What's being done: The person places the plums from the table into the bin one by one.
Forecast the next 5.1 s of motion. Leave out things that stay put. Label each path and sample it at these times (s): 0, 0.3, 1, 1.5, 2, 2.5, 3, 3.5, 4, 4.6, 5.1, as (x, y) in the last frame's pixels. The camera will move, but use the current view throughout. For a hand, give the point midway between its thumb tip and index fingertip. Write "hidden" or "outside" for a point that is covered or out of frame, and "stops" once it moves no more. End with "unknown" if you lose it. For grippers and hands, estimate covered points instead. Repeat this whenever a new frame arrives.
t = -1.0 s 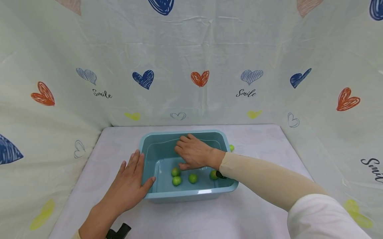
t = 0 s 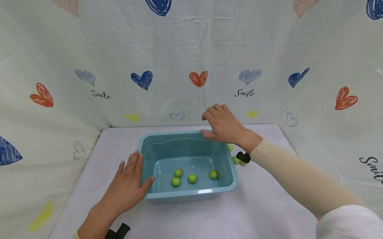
green plum: (243, 163) (243, 163) (243, 163) (243, 163) (246, 160) (250, 160) (251, 157) (247, 135) (217, 129) (185, 139) (179, 149)
right hand: (201, 126) (227, 124) (248, 159) (244, 161) (247, 162) (251, 162) (252, 159) (248, 138) (218, 130) (184, 139) (179, 150)

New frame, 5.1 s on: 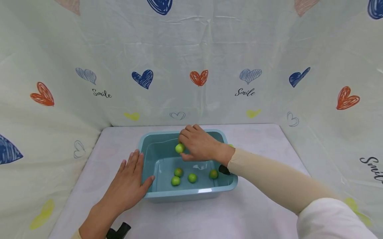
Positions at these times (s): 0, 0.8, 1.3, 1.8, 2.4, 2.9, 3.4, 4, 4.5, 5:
green plum: (180, 148) (179, 153) (179, 154) (179, 154) (178, 154) (199, 170) (199, 170) hidden hidden hidden
right hand: (180, 149) (179, 155) (180, 156) (180, 156) (180, 155) (179, 156) (180, 153) (186, 136) (213, 124) (235, 143)

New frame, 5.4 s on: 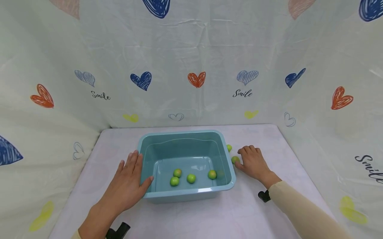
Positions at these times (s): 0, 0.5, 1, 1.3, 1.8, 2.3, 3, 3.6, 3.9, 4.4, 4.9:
green plum: (235, 160) (235, 160) (240, 155) (243, 154) (245, 152) (246, 151) (245, 142) (225, 129) (209, 141) (196, 154) (192, 160)
right hand: (237, 158) (236, 161) (241, 158) (244, 156) (246, 154) (246, 152) (246, 144) (226, 131) (209, 142) (195, 155) (190, 162)

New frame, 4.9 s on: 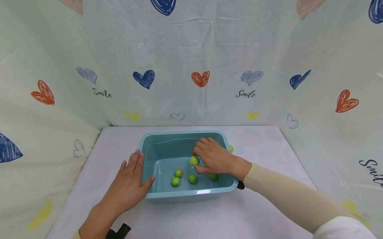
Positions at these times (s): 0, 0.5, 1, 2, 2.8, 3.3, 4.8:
green plum: (194, 161) (195, 160) (195, 159) (208, 169) stops
green plum: (231, 149) (231, 149) (231, 149) (231, 149) (231, 149) (231, 149) (240, 133)
right hand: (193, 162) (194, 162) (193, 160) (195, 155) (234, 143) (231, 149) (241, 136)

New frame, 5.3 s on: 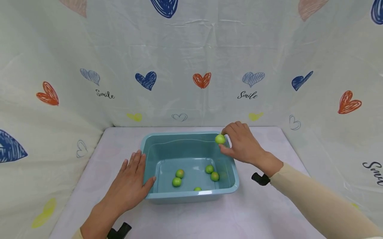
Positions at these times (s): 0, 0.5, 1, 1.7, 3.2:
green plum: (220, 139) (201, 159) (193, 168) (193, 180) (193, 180)
right hand: (221, 142) (201, 161) (193, 170) (192, 171) unknown

